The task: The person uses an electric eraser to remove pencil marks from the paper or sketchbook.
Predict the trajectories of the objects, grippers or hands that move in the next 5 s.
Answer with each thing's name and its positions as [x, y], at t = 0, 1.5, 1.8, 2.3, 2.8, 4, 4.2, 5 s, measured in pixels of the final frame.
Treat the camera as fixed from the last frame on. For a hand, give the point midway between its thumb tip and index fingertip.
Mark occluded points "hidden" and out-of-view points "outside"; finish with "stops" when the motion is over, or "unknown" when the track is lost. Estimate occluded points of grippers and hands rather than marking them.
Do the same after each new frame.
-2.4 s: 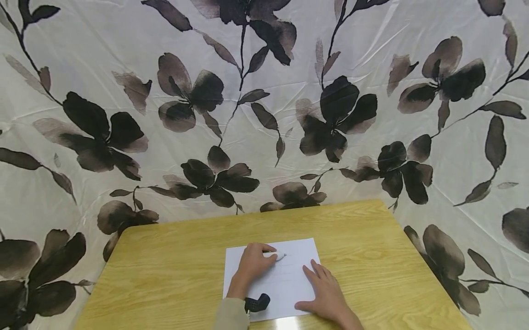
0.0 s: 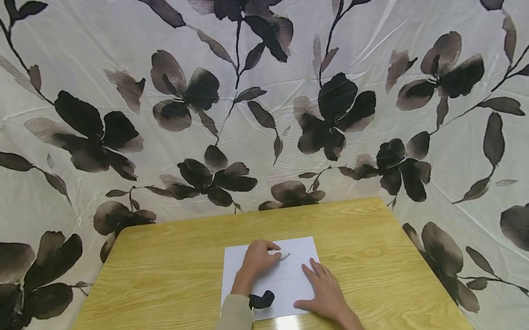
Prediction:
white electric eraser: [277, 256] [279, 255] [278, 255] [266, 256] [230, 273] [236, 275] stops
left hand: [272, 251] [275, 250] [273, 251] [261, 251] [228, 267] [232, 269] stops

